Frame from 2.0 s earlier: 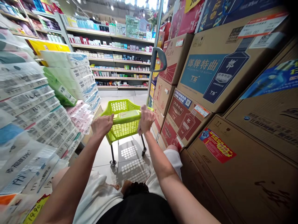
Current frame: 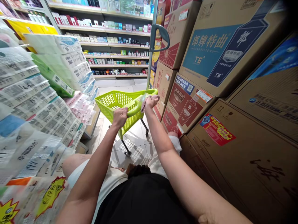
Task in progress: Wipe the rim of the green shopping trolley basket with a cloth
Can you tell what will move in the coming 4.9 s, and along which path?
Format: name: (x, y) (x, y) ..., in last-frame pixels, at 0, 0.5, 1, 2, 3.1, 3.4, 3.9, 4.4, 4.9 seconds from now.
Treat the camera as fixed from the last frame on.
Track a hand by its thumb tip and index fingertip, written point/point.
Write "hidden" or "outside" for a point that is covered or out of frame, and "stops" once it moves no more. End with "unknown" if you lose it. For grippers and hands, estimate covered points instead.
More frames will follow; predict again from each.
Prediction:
green shopping trolley: (125, 111) (123, 111) (120, 113) (117, 116) (119, 117) (118, 118) (118, 116) (118, 116) (114, 115)
pale pink cloth: (146, 102) (149, 103) (141, 110) (142, 106) (154, 108) (151, 112) (146, 111) (150, 119) (139, 100)
left hand: (126, 108)/(128, 117) (122, 108)/(126, 107) (123, 110)/(124, 106) (130, 116)/(128, 115) (130, 116)/(131, 117) (129, 116)/(131, 117) (132, 117)/(135, 117) (134, 118)/(131, 118) (132, 120)/(129, 123)
right hand: (148, 98)/(154, 99) (151, 99)/(152, 96) (143, 105)/(139, 105) (141, 108)/(141, 107) (151, 108)/(155, 102) (144, 116)/(146, 110) (142, 118)/(142, 112) (144, 108)/(142, 108) (135, 95)/(136, 97)

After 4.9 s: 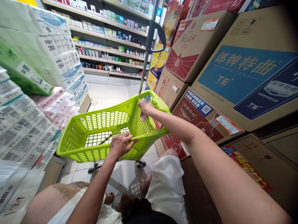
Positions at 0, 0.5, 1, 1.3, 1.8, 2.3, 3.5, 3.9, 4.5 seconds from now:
green shopping trolley: (111, 131) (114, 131) (118, 135) (122, 135) (125, 133) (126, 132) (125, 134) (125, 133) (128, 128)
pale pink cloth: (143, 112) (147, 120) (152, 132) (146, 131) (149, 130) (155, 127) (127, 137) (126, 136) (163, 124)
left hand: (136, 140)/(131, 143) (136, 137)/(130, 139) (138, 136)/(131, 137) (135, 139)/(127, 139) (135, 138)/(127, 139) (129, 139)/(126, 139) (70, 157)/(84, 141) (69, 157)/(83, 140) (136, 133)/(131, 135)

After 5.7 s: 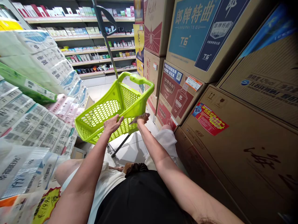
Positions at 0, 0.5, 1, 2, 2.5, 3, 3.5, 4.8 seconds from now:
pale pink cloth: (140, 119) hidden hidden (143, 101) (137, 108) (122, 122) (99, 143) (135, 122)
left hand: (123, 117)/(119, 120) (123, 118)/(119, 120) (123, 117)/(119, 121) (106, 115)/(110, 121) (103, 118)/(110, 127) (88, 121)/(106, 131) (87, 122)/(108, 133) (118, 122)/(116, 125)

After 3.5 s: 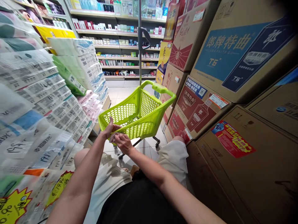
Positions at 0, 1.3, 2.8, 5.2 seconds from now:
pale pink cloth: (116, 138) (149, 126) (145, 132) (146, 122)
left hand: (112, 117)/(125, 131) (137, 123)/(132, 125) (142, 121)/(140, 123) (139, 128)/(134, 136)
right hand: (120, 138)/(117, 137) (151, 121)/(154, 116) (147, 125)/(149, 119) (146, 124)/(147, 118)

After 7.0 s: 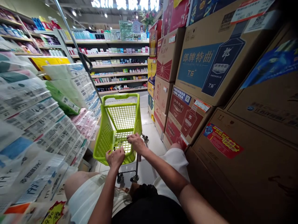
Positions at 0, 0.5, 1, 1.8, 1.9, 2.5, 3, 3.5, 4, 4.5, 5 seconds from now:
green shopping trolley: (119, 132) (120, 131) (122, 128) (122, 128) (122, 128) (122, 127) (121, 128) (118, 125) (116, 125) stops
pale pink cloth: (132, 139) (138, 152) (138, 142) (137, 142) (138, 148) (145, 142) (143, 136) (143, 141) (137, 139) (138, 142) (141, 143)
left hand: (122, 147)/(123, 153) (122, 147)/(124, 152) (125, 142)/(126, 149) (126, 150)/(125, 153) (127, 149)/(127, 152) (131, 147)/(128, 148) (132, 146)/(128, 151) (135, 143)/(133, 148) (126, 143)/(125, 147) (124, 143)/(126, 143) (126, 148)/(131, 140)
right hand: (130, 140)/(126, 141) (138, 148)/(135, 141) (139, 144)/(136, 136) (137, 147)/(132, 142) (139, 149)/(137, 142) (146, 141)/(143, 135) (144, 140)/(142, 134) (147, 142)/(145, 137) (139, 144)/(134, 137) (140, 143)/(136, 139) (143, 141)/(143, 138)

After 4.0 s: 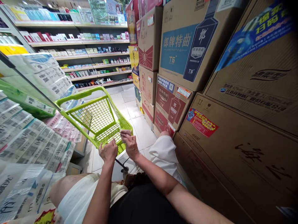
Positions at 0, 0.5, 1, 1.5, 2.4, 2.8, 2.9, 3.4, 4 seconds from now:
pale pink cloth: (126, 134) (127, 136) (130, 137) (131, 135) (133, 137) (132, 135) (133, 143) (130, 142) (132, 135)
left hand: (113, 139)/(114, 143) (111, 140)/(114, 139) (115, 144)/(119, 135) (114, 142)/(119, 135) (118, 140)/(123, 137) (121, 138)/(123, 133) (122, 136)/(124, 131) (116, 132)/(117, 130) (121, 133)/(122, 135)
right hand: (128, 138)/(122, 132) (129, 137)/(124, 133) (132, 135)/(131, 132) (133, 137)/(133, 132) (136, 135)/(137, 129) (135, 136)/(136, 129) (134, 140)/(135, 133) (134, 141)/(134, 133) (133, 132)/(129, 130)

